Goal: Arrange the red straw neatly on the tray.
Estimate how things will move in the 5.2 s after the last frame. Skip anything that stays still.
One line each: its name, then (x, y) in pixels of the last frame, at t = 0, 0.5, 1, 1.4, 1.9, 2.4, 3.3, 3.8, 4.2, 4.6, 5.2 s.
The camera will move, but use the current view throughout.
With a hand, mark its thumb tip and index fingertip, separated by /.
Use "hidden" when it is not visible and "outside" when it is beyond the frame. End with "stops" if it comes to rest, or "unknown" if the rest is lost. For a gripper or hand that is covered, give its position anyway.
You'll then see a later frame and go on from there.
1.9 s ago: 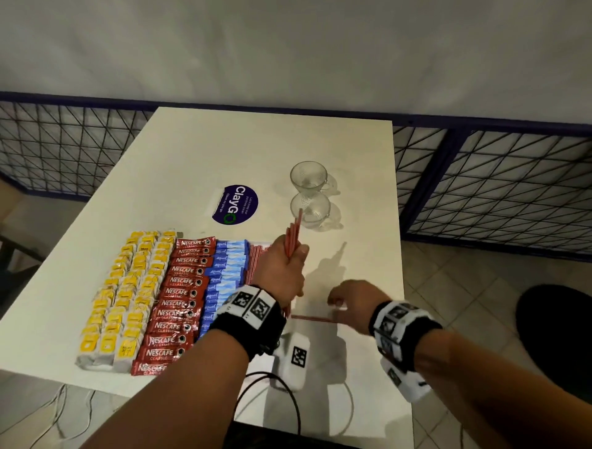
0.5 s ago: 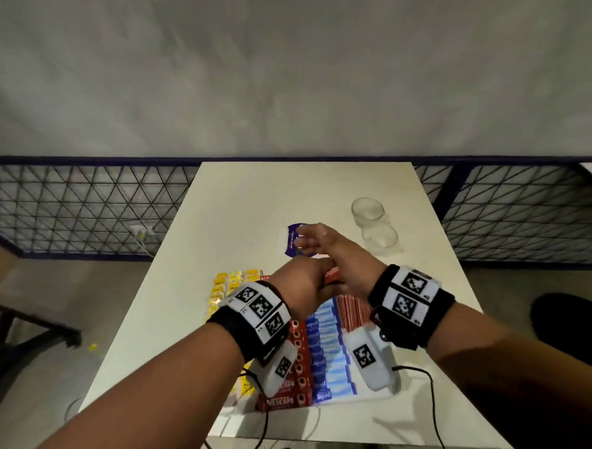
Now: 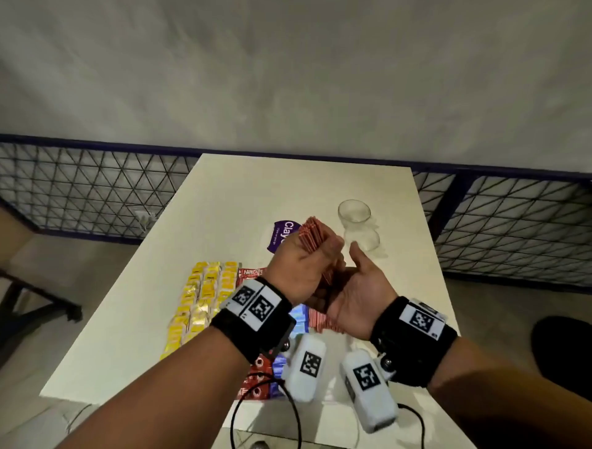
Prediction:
bundle of red straws: (318, 250) (359, 286) (340, 262) (300, 268) (314, 286) (349, 298) (342, 345) (340, 363) stops
left hand: (347, 233)/(342, 247) (375, 296)/(357, 288) (356, 279)/(355, 277) (319, 259)/(314, 271) (327, 287)/(332, 286) (364, 296)/(368, 304) (344, 352)/(327, 348) (330, 345)/(315, 336) (330, 348)/(317, 328) (324, 351)/(317, 343) (322, 355)/(320, 347)
right hand: (350, 244)/(303, 264) (352, 223)/(326, 249) (323, 243)/(308, 244) (307, 284)/(308, 220) (310, 342)/(293, 234) (328, 274)/(309, 285) (357, 353)/(363, 369) (355, 362)/(358, 361) (353, 359)/(356, 360) (352, 358)/(358, 365) (351, 358)/(356, 361)

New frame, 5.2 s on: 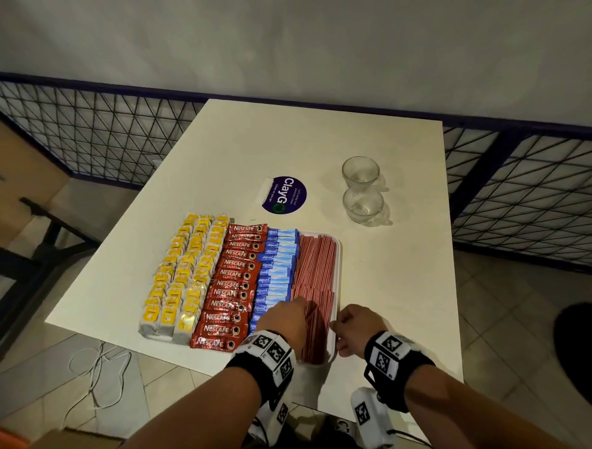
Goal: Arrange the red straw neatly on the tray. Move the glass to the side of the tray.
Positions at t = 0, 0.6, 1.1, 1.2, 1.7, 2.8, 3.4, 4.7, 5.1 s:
bundle of red straws: (315, 328) (322, 327) (318, 331) (320, 333) (304, 227) stops
white tray of sachets and straws: (243, 285) (243, 285) (243, 285) (243, 285) (249, 283) (249, 243) (256, 204) (257, 187) (257, 187)
left hand: (299, 319)/(300, 310) (326, 323)/(319, 319) (322, 293)/(322, 283) (324, 293)/(323, 282) (200, 241)/(202, 235) (155, 254)/(164, 250) (176, 212)/(182, 208) (336, 183)/(359, 150) (362, 161)/(370, 151)
right hand: (331, 324)/(336, 327) (331, 322)/(335, 329) (335, 330)/(334, 334) (338, 330)/(334, 335) (330, 319)/(331, 324) (320, 293)/(318, 291) (320, 244)/(314, 246) (381, 217)/(379, 206) (373, 215)/(368, 205)

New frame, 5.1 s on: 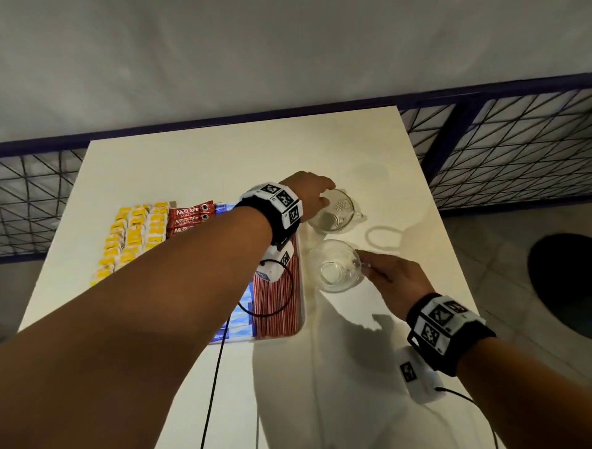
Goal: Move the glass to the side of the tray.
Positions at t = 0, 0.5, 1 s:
clear glass cup: (332, 211) (324, 228) (319, 232)
clear glass cup: (335, 266) (323, 279) (324, 285)
left hand: (328, 198)/(333, 178) (299, 208)/(327, 195) (298, 211)/(326, 201)
right hand: (364, 268)/(353, 254) (356, 283)/(342, 267) (356, 288)/(344, 272)

